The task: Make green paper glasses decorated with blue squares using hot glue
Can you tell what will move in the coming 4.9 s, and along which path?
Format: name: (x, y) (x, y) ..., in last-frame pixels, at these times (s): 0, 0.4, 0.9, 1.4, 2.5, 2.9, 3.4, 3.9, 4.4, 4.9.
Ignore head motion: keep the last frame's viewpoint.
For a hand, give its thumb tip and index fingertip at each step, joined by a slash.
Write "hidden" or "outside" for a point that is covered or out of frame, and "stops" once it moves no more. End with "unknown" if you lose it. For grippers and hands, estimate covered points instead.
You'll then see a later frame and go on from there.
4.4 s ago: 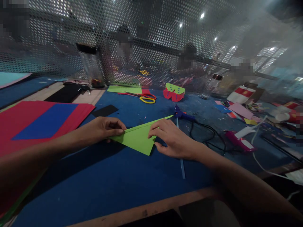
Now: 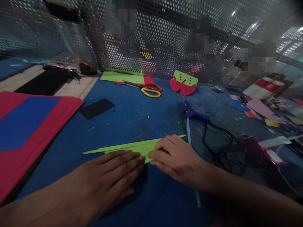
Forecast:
folded green paper: (140, 148) (141, 148) (141, 148) (141, 148) (145, 149) (146, 148) (144, 149) (144, 150) (142, 151) (141, 149)
left hand: (134, 185)/(145, 169) (137, 183)/(147, 167) (138, 181)/(146, 169) (136, 180)/(143, 172) (138, 182)/(148, 169) (142, 174)/(148, 167) (135, 179)/(146, 171) (127, 178)/(141, 170) (120, 175)/(135, 171) (131, 183)/(142, 169)
right hand: (153, 163)/(150, 158) (153, 162)/(150, 157) (153, 165)/(148, 165) (152, 167)/(149, 166) (159, 164)/(162, 162) (156, 156)/(157, 157) (156, 155)/(157, 157) (155, 155)/(158, 157) (156, 155)/(158, 157) (150, 154)/(156, 155)

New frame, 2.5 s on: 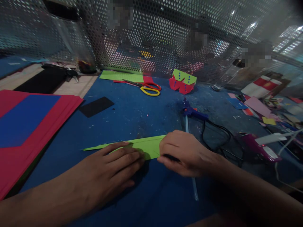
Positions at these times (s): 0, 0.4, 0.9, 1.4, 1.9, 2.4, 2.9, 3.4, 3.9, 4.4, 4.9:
left hand: (138, 177)/(147, 165) (142, 170)/(147, 163) (134, 174)/(145, 167) (126, 174)/(141, 166) (120, 171)/(134, 167) (131, 179)/(142, 166) (127, 175)/(139, 167) (123, 175)/(132, 168) (120, 142)/(129, 134) (122, 141)/(126, 138) (122, 141)/(125, 136)
right hand: (158, 160)/(161, 158) (155, 153)/(156, 154) (155, 152)/(156, 154) (154, 152)/(157, 154) (155, 152)/(157, 154) (149, 151)/(155, 152) (158, 151)/(157, 152) (160, 148)/(155, 150) (163, 131)/(160, 132) (162, 131)/(162, 134) (163, 126)/(160, 128)

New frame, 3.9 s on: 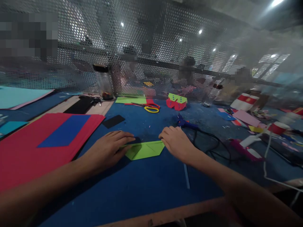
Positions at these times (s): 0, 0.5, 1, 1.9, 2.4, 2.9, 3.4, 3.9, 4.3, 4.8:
folded green paper: (145, 149) (145, 149) (145, 146) (129, 122) (128, 122) (130, 120) (125, 117) (121, 115) (128, 121) (130, 123)
red and yellow scissors: (146, 107) (146, 107) (146, 107) (149, 108) (148, 108) (166, 115) (165, 140) (164, 141) (161, 145) (159, 145)
left hand: (130, 145)/(136, 141) (131, 146)/(134, 145) (132, 144)/(133, 142) (123, 131)/(120, 130) (124, 130)/(120, 130) (122, 128)/(120, 126) (116, 126)/(114, 121) (112, 124)/(112, 120) (120, 130)/(118, 127) (121, 132)/(120, 128)
right hand: (163, 139)/(160, 140) (162, 139)/(162, 141) (162, 133)/(160, 135) (151, 109)/(152, 105) (152, 110)/(153, 106) (163, 126)/(162, 123) (165, 151)/(167, 150) (162, 151)/(167, 149) (159, 154)/(165, 153) (159, 156)/(165, 153)

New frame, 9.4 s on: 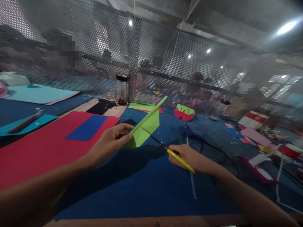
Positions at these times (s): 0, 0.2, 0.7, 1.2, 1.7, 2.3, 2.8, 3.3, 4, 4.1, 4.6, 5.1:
folded green paper: (144, 127) (144, 127) (144, 127) (145, 127) (144, 128) (144, 128) (142, 125) (143, 132) (148, 144) (149, 148) (147, 161) (151, 162)
red and yellow scissors: (169, 151) (169, 151) (168, 151) (168, 151) (168, 151) (171, 153) (183, 140) (163, 122) (161, 121) stops
left hand: (137, 135)/(135, 131) (137, 135)/(135, 131) (137, 135)/(134, 131) (137, 135)/(134, 132) (138, 135)/(135, 132) (137, 134)/(134, 131) (135, 132)/(133, 130) (137, 136)/(133, 133) (140, 146)/(138, 144) (141, 149)/(139, 148) (142, 159)/(141, 158) (143, 166)/(151, 168)
right hand: (169, 160)/(176, 161) (170, 161)/(176, 161) (170, 161)/(175, 160) (171, 161)/(175, 160) (170, 160)/(175, 160) (170, 161)/(176, 162) (180, 149)/(185, 147) (161, 123)/(163, 120) (163, 152)/(162, 147) (159, 161)/(158, 155) (157, 166)/(158, 166) (156, 168)/(158, 168)

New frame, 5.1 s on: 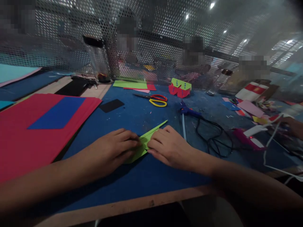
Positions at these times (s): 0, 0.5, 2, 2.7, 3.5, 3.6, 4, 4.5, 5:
left hand: (134, 149)/(143, 149) (137, 145)/(143, 152) (140, 141)/(141, 145) (140, 141)/(141, 145) (140, 141)/(142, 144) (139, 141)/(143, 143) (138, 140)/(142, 142) (137, 140)/(141, 141) (140, 140)/(142, 142)
right hand: (149, 150)/(151, 148) (149, 147)/(151, 149) (150, 144)/(153, 147) stops

